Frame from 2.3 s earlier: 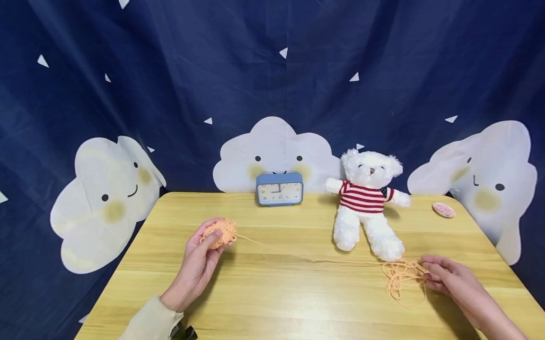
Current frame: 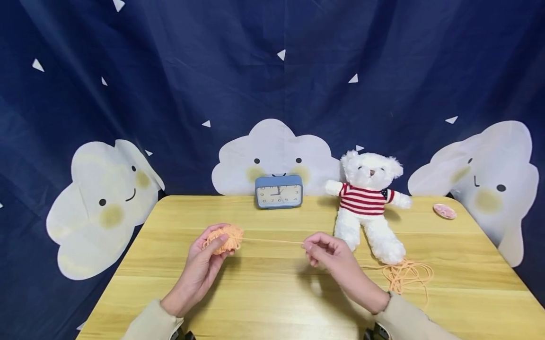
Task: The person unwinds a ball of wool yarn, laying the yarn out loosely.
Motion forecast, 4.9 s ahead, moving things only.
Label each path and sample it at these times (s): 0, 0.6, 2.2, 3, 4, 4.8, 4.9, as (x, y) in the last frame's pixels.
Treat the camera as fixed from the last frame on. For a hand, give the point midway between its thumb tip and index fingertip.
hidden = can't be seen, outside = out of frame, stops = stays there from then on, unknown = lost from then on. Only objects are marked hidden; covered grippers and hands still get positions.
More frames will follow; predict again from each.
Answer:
peach-orange ball of yarn: (226, 239) (221, 239) (212, 238) (214, 238) (216, 238) stops
left hand: (225, 231) (221, 232) (213, 231) (215, 230) (218, 231) stops
right hand: (302, 249) (344, 234) (442, 261) (421, 259) (315, 254) (276, 264) (278, 264)

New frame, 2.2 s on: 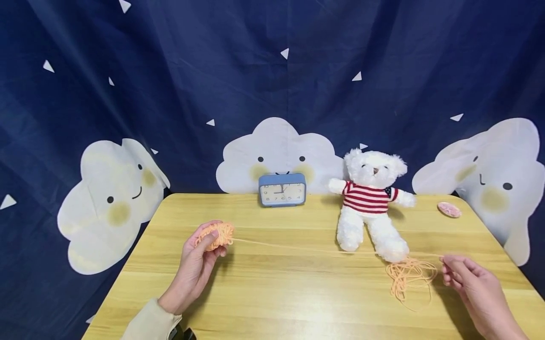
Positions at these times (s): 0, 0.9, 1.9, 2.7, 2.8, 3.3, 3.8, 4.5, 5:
right hand: (446, 260) (425, 257) (317, 252) (279, 261) (281, 261) (301, 250) (333, 248) (379, 241) (410, 255)

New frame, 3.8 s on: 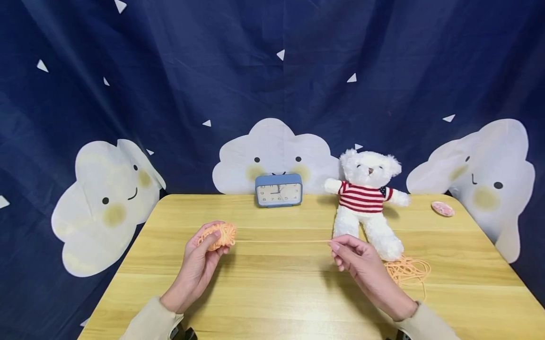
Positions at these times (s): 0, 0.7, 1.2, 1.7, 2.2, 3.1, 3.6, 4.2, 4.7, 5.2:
right hand: (330, 247) (374, 240) (405, 254) (432, 260) (424, 259) (417, 245) (362, 238) (292, 244) (277, 253) (305, 245)

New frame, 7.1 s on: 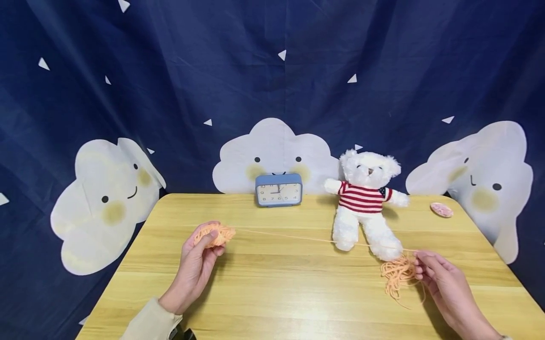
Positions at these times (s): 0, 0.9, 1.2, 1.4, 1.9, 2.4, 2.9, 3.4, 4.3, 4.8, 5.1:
left hand: (215, 228) (207, 222) (205, 222) (204, 222) (205, 222) (206, 223) (213, 226) stops
right hand: (417, 255) (426, 261) (425, 260) (425, 260) (423, 262) (428, 259) (421, 252) (366, 243) (290, 248) (258, 254) (249, 254)

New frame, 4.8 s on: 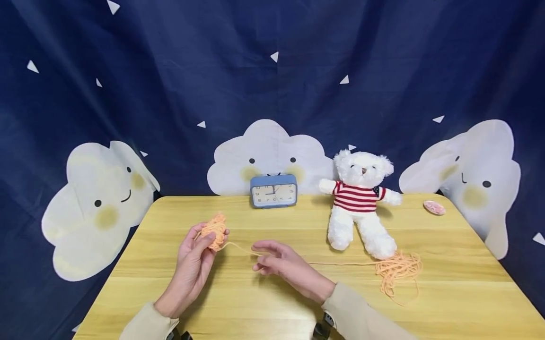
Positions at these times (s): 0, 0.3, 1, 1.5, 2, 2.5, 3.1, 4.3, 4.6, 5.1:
right hand: (253, 255) (245, 255) (273, 252) (301, 244) (326, 238) (352, 236) (383, 238) (418, 251) (421, 253) (409, 256)

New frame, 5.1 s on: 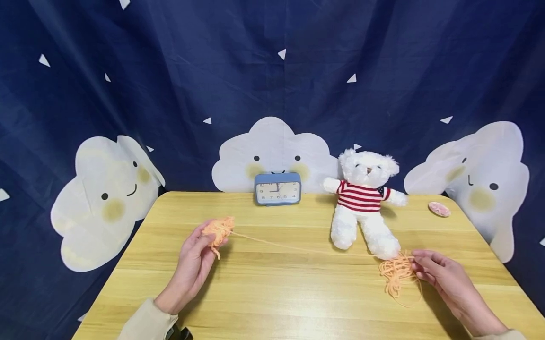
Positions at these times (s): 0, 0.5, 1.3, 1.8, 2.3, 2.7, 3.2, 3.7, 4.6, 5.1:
peach-orange ball of yarn: (218, 232) (225, 232) (231, 234) (232, 233) (232, 234) (232, 233) (230, 236) (228, 238) (212, 233) (210, 232)
left hand: (212, 228) (219, 229) (225, 231) (226, 228) (226, 229) (226, 227) (223, 228) (217, 231) (201, 227) (198, 224)
right hand: (413, 257) (414, 254) (360, 244) (307, 252) (281, 259) (281, 262) (309, 255) (334, 246) (363, 251) (390, 254)

